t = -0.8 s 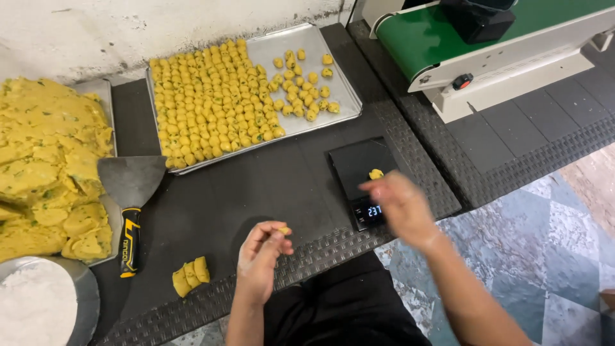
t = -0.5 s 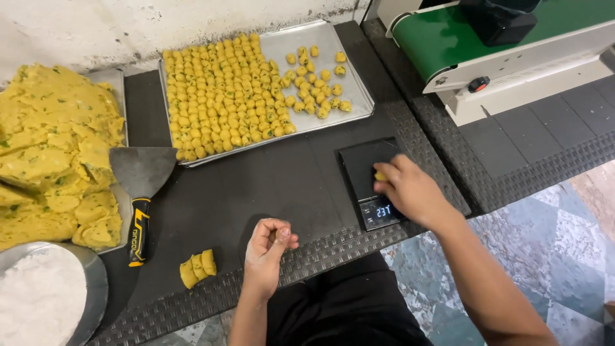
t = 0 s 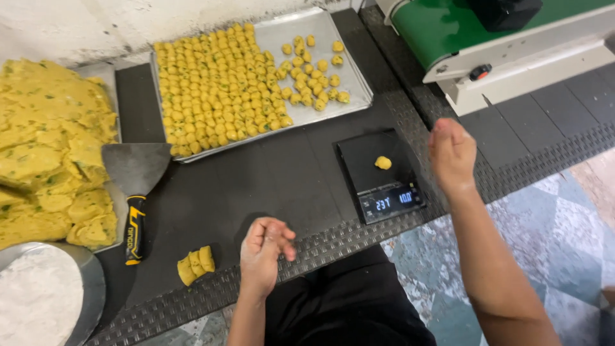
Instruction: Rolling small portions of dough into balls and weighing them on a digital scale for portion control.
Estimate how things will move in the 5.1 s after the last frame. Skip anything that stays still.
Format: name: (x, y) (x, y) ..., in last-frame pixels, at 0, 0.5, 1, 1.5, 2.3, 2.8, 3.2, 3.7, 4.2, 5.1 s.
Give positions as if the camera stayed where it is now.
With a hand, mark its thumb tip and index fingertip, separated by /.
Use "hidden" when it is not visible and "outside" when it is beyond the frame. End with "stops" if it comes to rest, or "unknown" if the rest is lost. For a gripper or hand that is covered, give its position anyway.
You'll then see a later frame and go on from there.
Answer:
small yellow dough ball: (383, 162) (383, 162) (318, 91) (262, 31) stops
yellow dough portion: (207, 259) (207, 259) (236, 249) (266, 239) (352, 191) (379, 159) (379, 159) (367, 159) (352, 181) (317, 229)
cut yellow dough piece: (185, 271) (185, 271) (185, 271) (185, 271) (185, 271) (207, 257) (266, 229) (264, 230) (261, 224) (290, 242)
cut yellow dough piece: (196, 263) (196, 263) (196, 263) (196, 263) (209, 254) (217, 249) (277, 227) stops
left hand: (276, 224)/(284, 229) (277, 225)/(285, 241) (231, 247)/(213, 235) (272, 245)/(266, 233) (239, 243)/(235, 240) (229, 257)/(209, 241) (269, 229)/(263, 218) (216, 228)/(230, 232) (259, 233)/(256, 214) (326, 236)/(317, 219)
right hand: (442, 121)/(434, 150) (386, 179)/(379, 149) (320, 63)/(314, 34) (294, 240)/(288, 211) (346, 202)/(337, 198) (413, 148)/(390, 144) (427, 147)/(417, 139) (366, 164)/(362, 153) (331, 205)/(339, 222) (319, 239)/(313, 222)

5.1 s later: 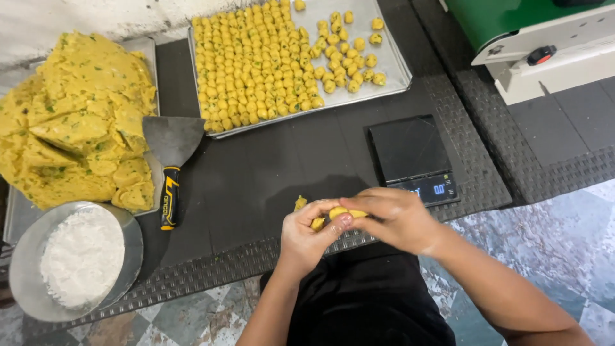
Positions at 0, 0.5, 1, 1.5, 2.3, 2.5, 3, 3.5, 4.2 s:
yellow dough portion: (346, 213) (384, 170) (419, 130) (419, 130) (419, 130) (419, 130) (364, 187) (371, 204) (406, 145)
cut yellow dough piece: (317, 223) (331, 214) (342, 219) (337, 226) (268, 218) (272, 221) (328, 217) (330, 226) (272, 222)
left hand: (354, 221)/(346, 204) (332, 209)/(344, 193) (353, 220)/(358, 206) (354, 226)/(356, 218) (268, 210)/(273, 205) (267, 212)/(274, 212) (350, 211)/(343, 189) (360, 220)/(359, 214) (285, 214)/(279, 224)
right hand: (347, 223)/(342, 205) (466, 145)/(449, 174) (362, 223)/(357, 207) (375, 216)/(369, 214) (459, 119)/(449, 112) (435, 122)/(435, 121) (372, 188)/(358, 168) (368, 215)/(359, 206) (438, 146)/(417, 146)

